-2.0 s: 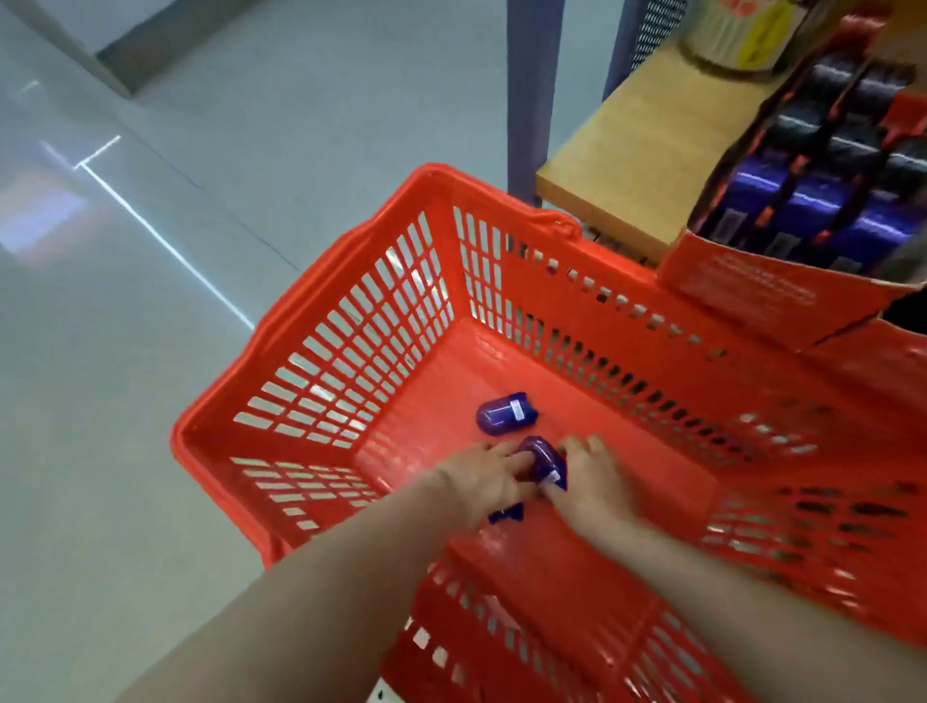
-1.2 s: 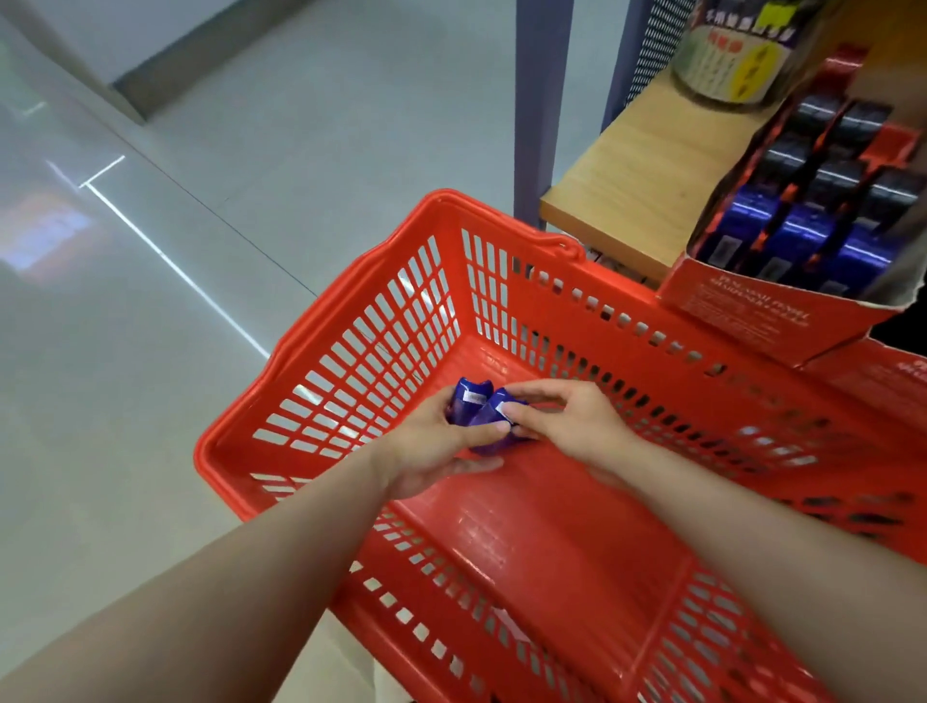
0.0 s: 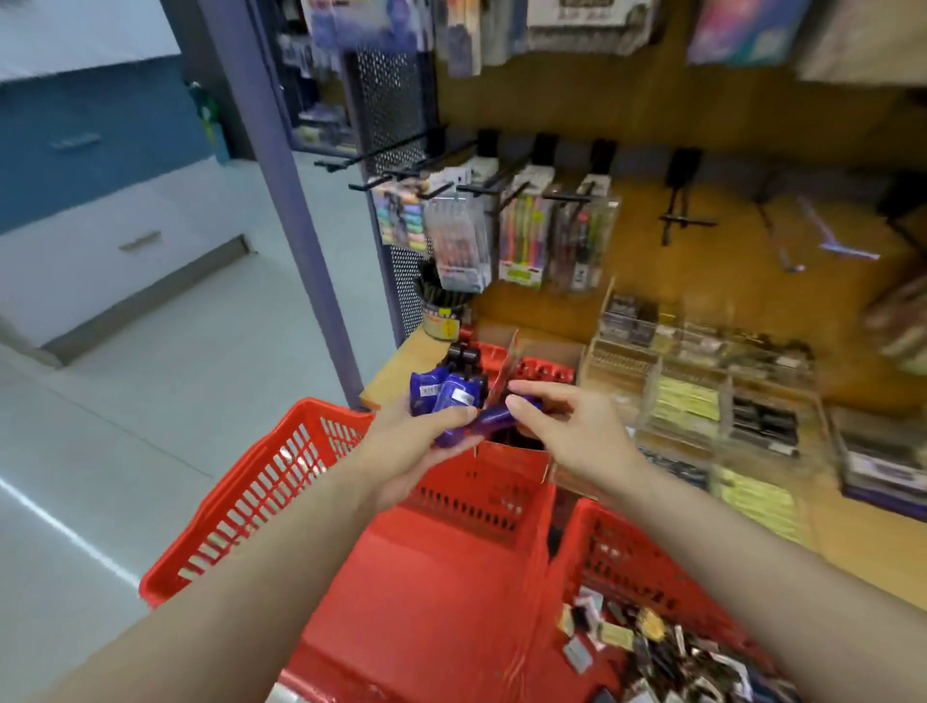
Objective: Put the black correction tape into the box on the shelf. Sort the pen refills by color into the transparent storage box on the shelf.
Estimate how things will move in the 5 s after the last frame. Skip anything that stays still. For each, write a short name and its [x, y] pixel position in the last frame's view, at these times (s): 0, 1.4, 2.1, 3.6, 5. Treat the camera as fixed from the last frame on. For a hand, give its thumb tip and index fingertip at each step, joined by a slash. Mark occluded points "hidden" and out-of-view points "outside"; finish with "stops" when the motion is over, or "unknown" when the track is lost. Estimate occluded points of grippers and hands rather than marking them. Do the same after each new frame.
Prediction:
blue correction tape: [490, 420] hidden [531, 352] stops
blue correction tape: [459, 396] [515, 359] [552, 343] [547, 353] [547, 353]
blue correction tape: [426, 391] [488, 354] [502, 357] [560, 356] [573, 371]
left hand: [474, 417]/[470, 393] [529, 372]/[506, 352] [512, 371]/[516, 359] [551, 382]/[546, 352] [543, 590]/[555, 541]
right hand: [504, 400]/[504, 387] [523, 336]/[526, 340] [540, 350]/[552, 330] [565, 354]/[563, 355] [726, 652]/[707, 568]

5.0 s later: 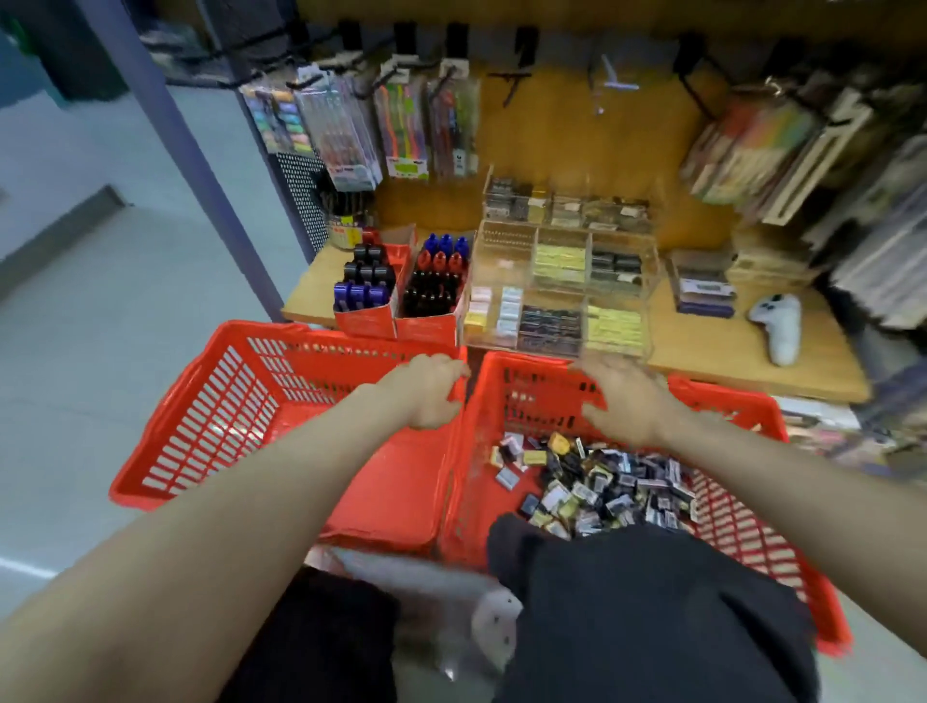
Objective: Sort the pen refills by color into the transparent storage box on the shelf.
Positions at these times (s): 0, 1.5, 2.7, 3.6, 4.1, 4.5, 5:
black packs with gold pattern: hidden hidden hidden hidden [549, 442] [622, 367] [632, 314]
small white-labelled pack: hidden hidden hidden [507, 473] [527, 448] [567, 383] [580, 315]
small white-labelled pack: hidden hidden hidden [501, 481] [522, 457] [555, 393] [594, 336]
left hand: [455, 404]/[463, 373] [473, 461]/[483, 441] [514, 479]/[517, 480] [501, 457]/[504, 456] [528, 434]/[531, 432] [567, 373]/[577, 355] [617, 318]/[612, 296]
right hand: [581, 406]/[569, 361] [659, 498]/[631, 464] [566, 513]/[585, 514] [534, 535]/[529, 511] [555, 440]/[552, 432] [616, 387]/[614, 346] [645, 305]/[636, 291]

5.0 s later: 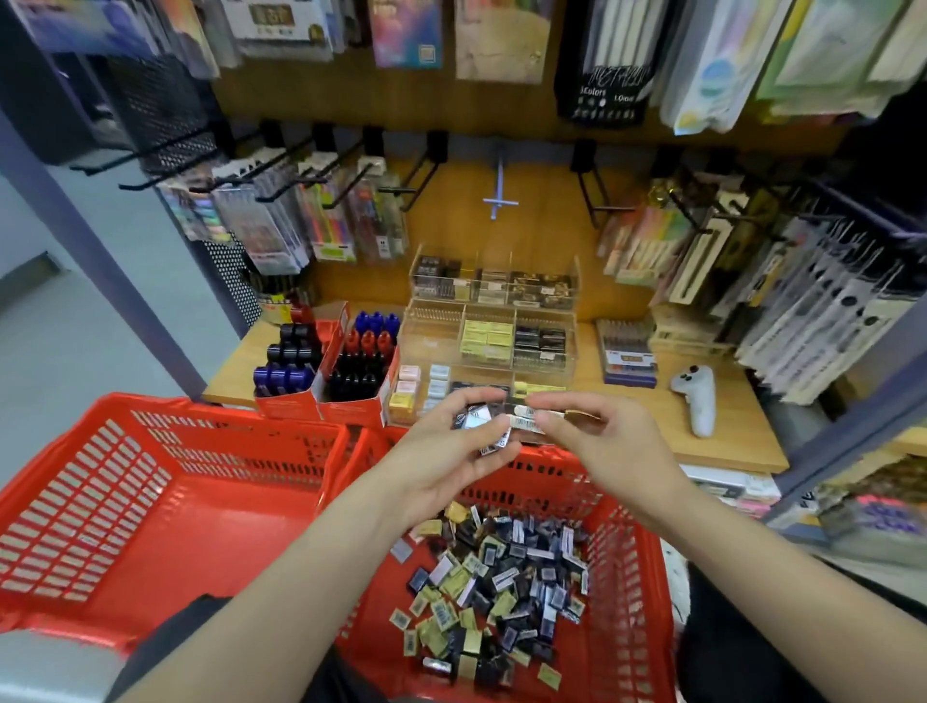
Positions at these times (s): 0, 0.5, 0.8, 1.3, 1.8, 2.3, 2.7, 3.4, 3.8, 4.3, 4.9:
black packs with gold pattern: [524, 419] [535, 373] [524, 391] [532, 379] [516, 374] [533, 373] [527, 323] [543, 337] stops
small white-labelled pack: [478, 417] [497, 374] [484, 388] [497, 386] [475, 381] [508, 387] [504, 334] [506, 320] [508, 319] [500, 258] hidden
small white-labelled pack: [492, 439] [489, 383] [500, 411] [515, 410] [492, 405] [504, 398] [497, 342] [508, 337] [510, 335] [475, 301] [469, 281]
left hand: [511, 422]/[510, 396] [534, 374]/[533, 353] [517, 390]/[519, 365] [534, 385]/[524, 353] [513, 380]/[507, 348] [519, 344]/[525, 353] [509, 305]/[515, 311] [515, 326]/[512, 305] [518, 321]/[510, 304] [475, 298]/[472, 279] [467, 287]/[458, 269]
right hand: [533, 413]/[523, 399] [536, 382]/[545, 357] [558, 370]/[559, 351] [546, 382]/[545, 355] [527, 372]/[524, 350] [525, 388]/[526, 349] [521, 327]/[517, 295] [537, 322]/[532, 310] [520, 332]/[518, 310] [507, 255]/[512, 249] [472, 287]/[472, 267]

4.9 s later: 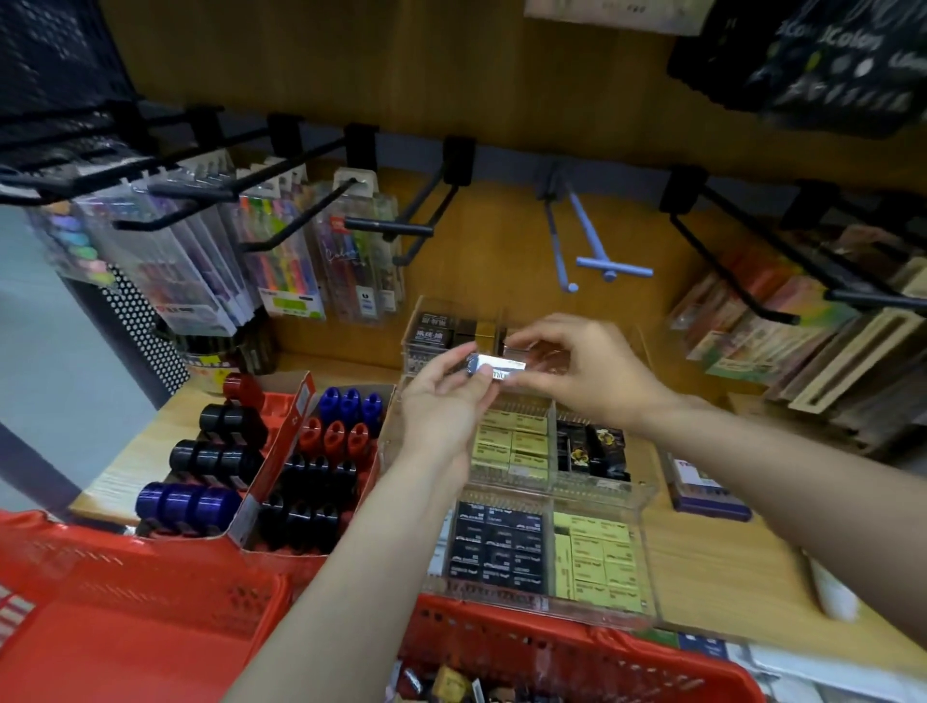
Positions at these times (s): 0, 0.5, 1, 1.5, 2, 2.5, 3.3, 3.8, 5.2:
black packs with gold pattern: [591, 448] [591, 448] [591, 448] [591, 448] [575, 443] [594, 399] [596, 355] stops
small white-labelled pack: [497, 367] [526, 346] [517, 358] stops
left hand: [493, 375]/[480, 345] [509, 394]/[495, 338] [506, 410]/[496, 347] [540, 430]/[550, 402] [548, 463]/[559, 438] [573, 398]/[568, 387] [537, 420]/[554, 397] [538, 425]/[555, 401] [570, 459]/[562, 413]
right hand: [503, 379]/[502, 343] [533, 344]/[534, 333] [513, 348]/[526, 382] [617, 410]/[600, 401] [582, 462]/[585, 418] [579, 428]/[575, 367] [600, 365]/[589, 331] [597, 352]/[592, 331] [607, 343]/[606, 332]

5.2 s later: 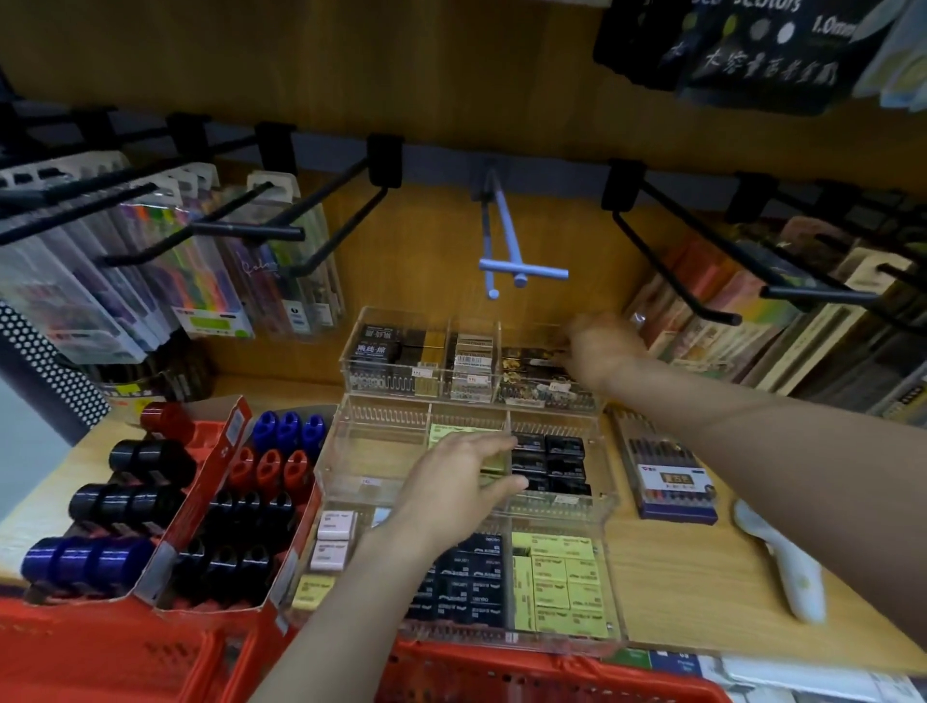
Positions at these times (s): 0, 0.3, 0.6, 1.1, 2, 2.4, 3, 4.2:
left hand: [526, 476]/[516, 426] [525, 473]/[518, 424] [524, 472]/[516, 424] [524, 472]/[516, 424] [501, 546]/[511, 480] outside outside outside
right hand: [562, 348]/[561, 337] [543, 357]/[542, 366] [544, 356]/[549, 392] [530, 370]/[549, 389] [548, 568]/[534, 534] outside outside outside

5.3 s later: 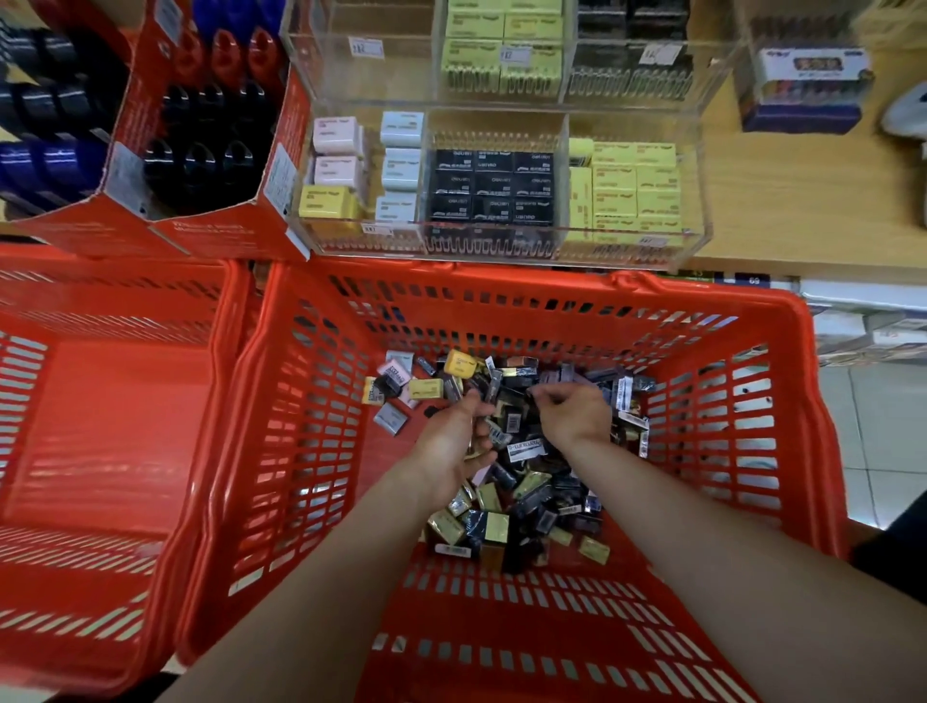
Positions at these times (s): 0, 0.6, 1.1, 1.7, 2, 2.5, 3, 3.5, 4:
bunch of small dark packs: [475, 439] [452, 437] [513, 452] [476, 446] [479, 429] [432, 345] hidden outside outside
white and black printed pack: hidden hidden hidden hidden [605, 390] hidden hidden outside outside
left hand: [472, 395]/[496, 410] [442, 382]/[454, 395] [536, 387]/[535, 413] [511, 408]/[502, 415] [530, 390]/[513, 394] unknown
right hand: [538, 387]/[530, 387] [515, 465]/[510, 431] [520, 416]/[514, 423] [593, 392]/[600, 392] [600, 392]/[600, 370] unknown

